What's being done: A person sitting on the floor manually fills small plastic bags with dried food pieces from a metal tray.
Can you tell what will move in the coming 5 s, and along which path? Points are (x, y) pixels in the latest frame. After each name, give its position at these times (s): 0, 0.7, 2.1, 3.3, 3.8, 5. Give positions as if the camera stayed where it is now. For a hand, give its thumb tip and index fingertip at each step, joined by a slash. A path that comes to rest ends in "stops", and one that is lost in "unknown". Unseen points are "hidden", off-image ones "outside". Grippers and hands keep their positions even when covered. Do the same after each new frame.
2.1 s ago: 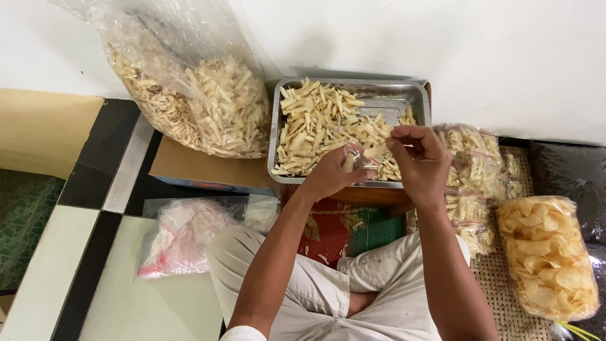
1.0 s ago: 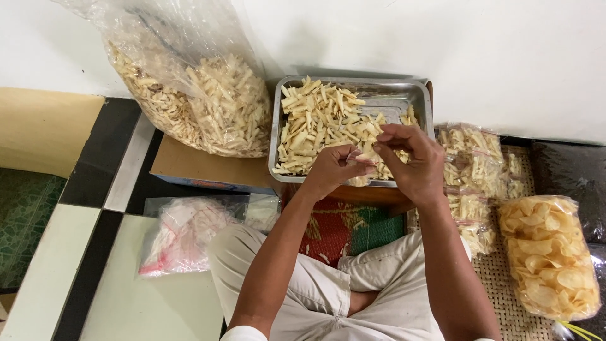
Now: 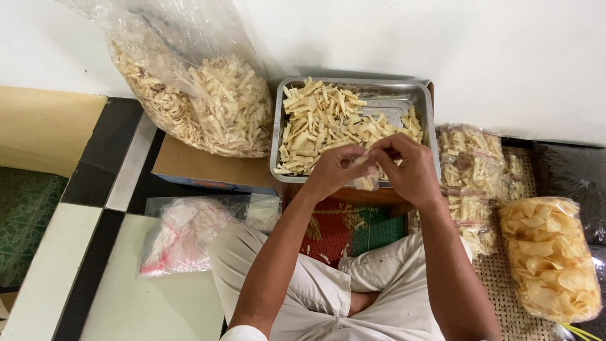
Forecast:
left hand: (372, 166)/(372, 157) (363, 153)/(367, 151) (372, 167)/(370, 146) (366, 163)/(361, 156) (366, 162)/(362, 155) (378, 172)/(363, 142)
right hand: (374, 152)/(374, 150) (388, 155)/(387, 155) (386, 152)/(388, 154) (367, 167)/(370, 159) (373, 166)/(378, 163) (365, 168)/(364, 155)

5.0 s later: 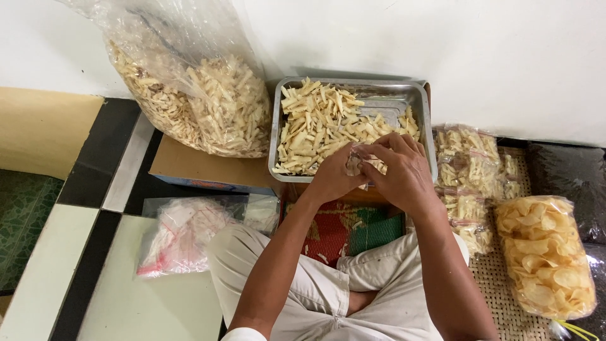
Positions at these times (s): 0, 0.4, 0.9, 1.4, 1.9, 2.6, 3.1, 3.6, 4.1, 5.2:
left hand: (376, 170)/(361, 142) (370, 166)/(367, 160) (372, 173)/(366, 158) (371, 171)/(366, 158) (369, 169)/(365, 156) (369, 171)/(366, 158) (373, 175)/(367, 147) (373, 176)/(366, 160) (370, 170)/(365, 161) (373, 178)/(367, 155)
right hand: (363, 167)/(362, 154) (365, 168)/(368, 162) (379, 159)/(379, 156) (379, 171)/(378, 156) (374, 167)/(375, 159) (381, 151)/(386, 144) (369, 157)/(373, 152) (360, 159)/(363, 161) (361, 163)/(362, 155) (366, 157)/(369, 158)

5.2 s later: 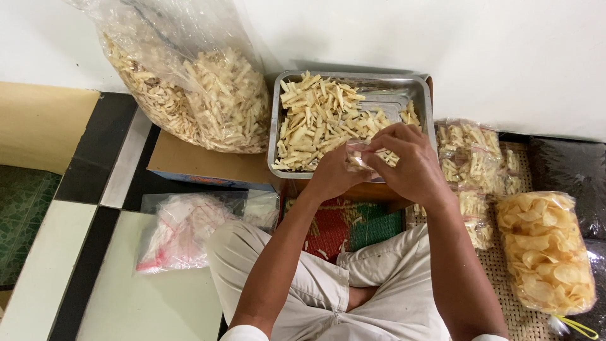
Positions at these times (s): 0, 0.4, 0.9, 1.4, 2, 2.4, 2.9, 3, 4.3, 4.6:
left hand: (375, 175)/(369, 150) (374, 160)/(370, 150) (372, 163)/(364, 154) (369, 163)/(362, 151) (368, 162)/(364, 150) (369, 162)/(363, 152) (371, 159)/(364, 154) (370, 155)/(360, 159) (373, 159)/(356, 138) (374, 163)/(366, 153)
right hand: (367, 153)/(370, 154) (359, 159)/(369, 162) (385, 134)/(388, 138) (383, 165)/(385, 160) (381, 166)/(387, 164) (383, 146)/(390, 142) (372, 146)/(377, 141) (372, 145)/(376, 140) (368, 155)/(363, 150) (371, 152)/(366, 150)

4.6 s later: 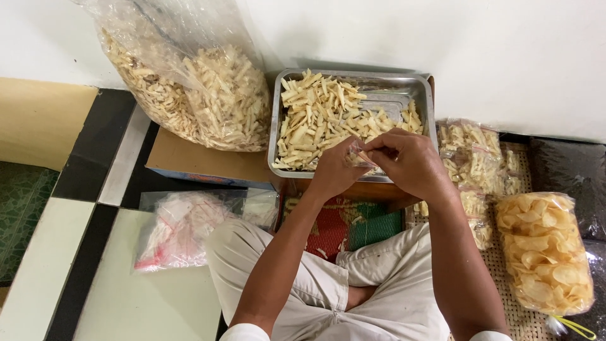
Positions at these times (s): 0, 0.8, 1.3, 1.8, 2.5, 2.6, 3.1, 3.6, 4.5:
left hand: (375, 163)/(367, 153) (359, 144)/(371, 149) (360, 136)/(375, 141) (377, 170)/(362, 128) (379, 169)/(366, 140) (379, 168)/(358, 136) (375, 163)/(356, 133) (373, 162)/(368, 140) (371, 164)/(366, 146)
right hand: (373, 152)/(368, 150) (379, 146)/(377, 143) (369, 150)/(374, 150) (376, 145)/(383, 141) (373, 146)/(380, 144) (374, 142)/(383, 143) (371, 144)/(372, 141) (369, 135)/(367, 145) (374, 148)/(376, 148)

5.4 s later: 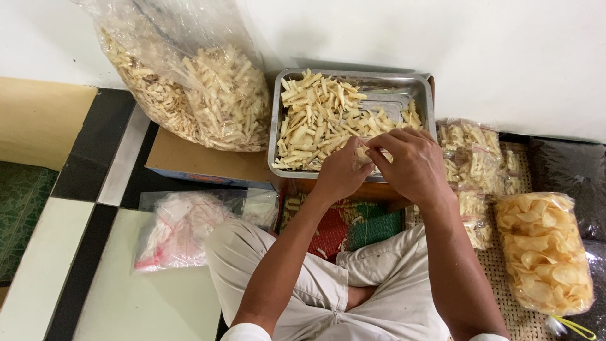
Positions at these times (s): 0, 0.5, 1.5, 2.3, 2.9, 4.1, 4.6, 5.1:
left hand: (374, 164)/(358, 138) (373, 168)/(367, 145) (378, 158)/(366, 154) (375, 156)/(366, 152) (378, 160)/(365, 157) (380, 157)/(366, 153) stops
right hand: (368, 150)/(371, 148) (364, 155)/(363, 159) (382, 161)/(383, 156) (374, 160)/(383, 157) (369, 146)/(370, 141) (370, 143)/(363, 139) (382, 146)/(381, 142) (376, 161)/(378, 160)

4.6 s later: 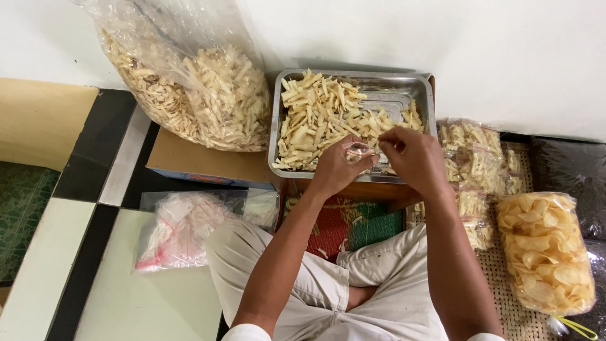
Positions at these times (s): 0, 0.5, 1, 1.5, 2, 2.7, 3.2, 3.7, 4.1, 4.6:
small clear zip bag with red seal: (360, 153) (360, 153) (361, 153) (357, 154) (360, 155) (372, 156) stops
left hand: (375, 159)/(366, 155) (376, 157)/(366, 151) (377, 158)/(366, 152) (378, 156)/(366, 155) (377, 156)/(368, 156) (364, 141)/(371, 144) (373, 156)/(369, 137) (372, 158)/(360, 132) (371, 162)/(365, 139) (372, 159)/(360, 137)
right hand: (383, 146)/(381, 142) (376, 160)/(378, 160) (382, 154)/(384, 152) (367, 148)/(366, 146) (371, 154)/(371, 145) (385, 137)/(384, 138) (389, 132)/(388, 137) (391, 151)/(398, 153) (387, 161)/(390, 157) (403, 141)/(401, 134)

